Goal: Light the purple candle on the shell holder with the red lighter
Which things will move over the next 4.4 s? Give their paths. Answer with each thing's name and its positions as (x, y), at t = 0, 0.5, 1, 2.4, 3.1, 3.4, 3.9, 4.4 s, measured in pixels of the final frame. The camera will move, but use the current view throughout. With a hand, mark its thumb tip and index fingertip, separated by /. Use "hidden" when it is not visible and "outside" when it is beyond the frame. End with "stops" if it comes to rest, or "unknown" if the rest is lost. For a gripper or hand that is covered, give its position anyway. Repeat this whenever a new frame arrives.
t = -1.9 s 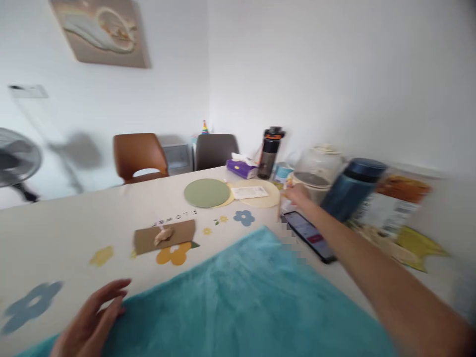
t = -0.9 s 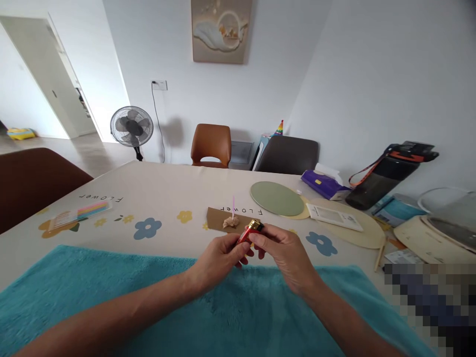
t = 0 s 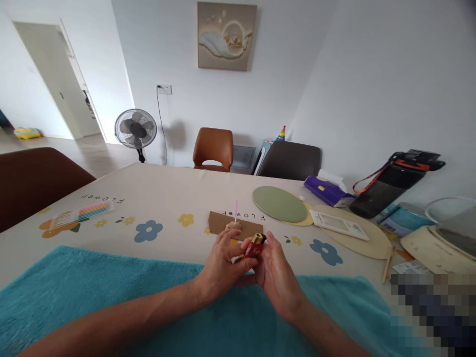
red lighter: (254, 246) (263, 212) (255, 212) (249, 213) (245, 204) (245, 203) (246, 204) (253, 209)
left hand: (253, 259)/(257, 257) (219, 225)/(222, 221) (228, 219)/(227, 211) (226, 200)/(231, 195) stops
right hand: (262, 231)/(239, 239) (272, 198)/(260, 212) (260, 198)/(251, 213) (252, 203)/(249, 215) (247, 197)/(248, 208) (247, 198)/(249, 209) (247, 199)/(253, 208) (256, 198)/(254, 214)

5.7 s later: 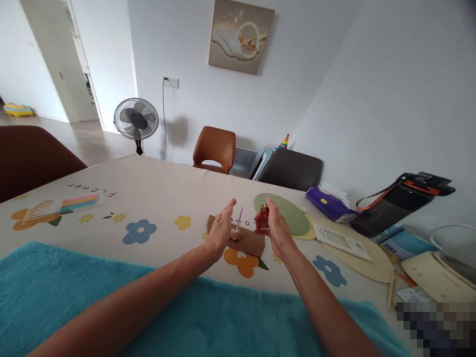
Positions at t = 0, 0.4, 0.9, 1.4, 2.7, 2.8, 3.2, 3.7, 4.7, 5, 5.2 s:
red lighter: (263, 218) (265, 222) (252, 218) (251, 212) (266, 229) (269, 233) (281, 236) (284, 237) (283, 238) (280, 235) (264, 235)
left hand: (230, 206)/(235, 199) (228, 206)/(233, 199) (233, 208)/(238, 200) (230, 208)/(235, 200) (229, 208)/(235, 199) (229, 208)/(235, 200) (228, 207)/(233, 199) (228, 208)/(234, 200) (228, 196)/(235, 188) stops
right hand: (268, 199)/(258, 216) (272, 206)/(259, 221) (255, 208)/(255, 223) (254, 205)/(253, 219) (274, 210)/(261, 228) (279, 215)/(262, 232) (267, 226)/(274, 239) (270, 227)/(276, 239) (270, 228)/(276, 242) (269, 224)/(272, 240) (270, 214)/(260, 233)

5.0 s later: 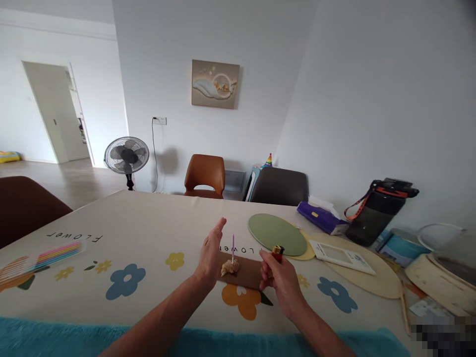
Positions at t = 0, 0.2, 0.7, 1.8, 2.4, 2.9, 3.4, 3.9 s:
red lighter: (274, 262) (258, 264) (250, 252) (246, 253) (243, 246) (242, 240) (242, 240) (259, 257)
right hand: (261, 250)/(268, 268) (260, 240)/(254, 263) (251, 236)/(247, 256) (248, 241)/(249, 259) (246, 237)/(249, 254) (245, 234)/(246, 253) (244, 233)/(246, 250) (265, 237)/(255, 256)

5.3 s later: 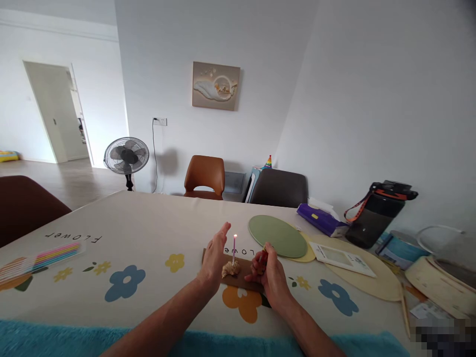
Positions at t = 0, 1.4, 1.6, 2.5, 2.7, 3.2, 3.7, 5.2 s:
red lighter: (262, 261) (264, 261) (263, 261) (276, 252) (273, 252) (267, 251) (263, 254) (256, 259)
cardboard base with shell holder and purple candle: (235, 271) (235, 271) (235, 271) (235, 271) (235, 271) (235, 274) (232, 287) (233, 290)
left hand: (219, 232)/(227, 223) (218, 232)/(228, 223) (218, 233)/(228, 223) (216, 234)/(225, 227) (223, 241)/(228, 234) (223, 255)/(229, 255) (219, 262)/(224, 268) (215, 237)/(227, 233)
right hand: (265, 242)/(258, 259) (268, 242)/(260, 261) (268, 242)/(260, 261) (263, 242)/(268, 256) (260, 243)/(266, 259) (256, 246)/(260, 256) (253, 251)/(258, 261) (260, 240)/(249, 261)

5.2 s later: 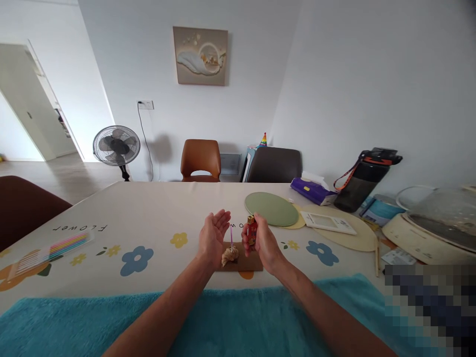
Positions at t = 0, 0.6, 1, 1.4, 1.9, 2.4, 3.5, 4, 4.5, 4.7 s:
red lighter: (251, 229) (244, 235) (243, 235) (243, 233) (242, 234) (241, 229) (261, 225) (263, 229) stops
right hand: (254, 213)/(245, 232) (246, 220)/(243, 242) (245, 219)/(245, 242) (245, 221)/(247, 242) (244, 222)/(247, 242) (243, 221)/(249, 237) (252, 218)/(254, 232) (250, 225)/(256, 237) stops

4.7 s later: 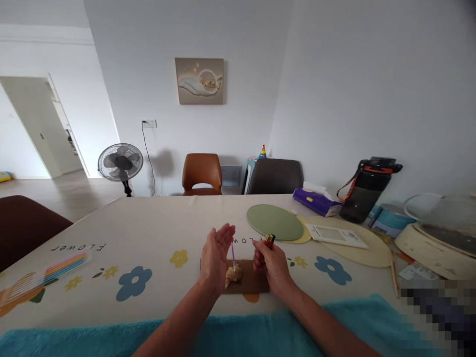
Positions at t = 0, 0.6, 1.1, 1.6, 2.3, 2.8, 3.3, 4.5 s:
red lighter: (268, 245) (257, 253) (257, 255) (250, 256) (249, 256) (248, 253) (241, 245) (259, 248)
left hand: (215, 229)/(229, 224) (209, 228)/(224, 224) (204, 234)/(218, 230) (204, 237)/(217, 232) (207, 239)/(220, 235) (209, 237)/(222, 234) stops
right hand: (253, 240)/(260, 254) (256, 232)/(253, 253) (257, 235)/(252, 257) (249, 242)/(253, 265) (250, 244)/(255, 266) (250, 240)/(251, 263) (243, 235)/(247, 254) (263, 228)/(255, 248)

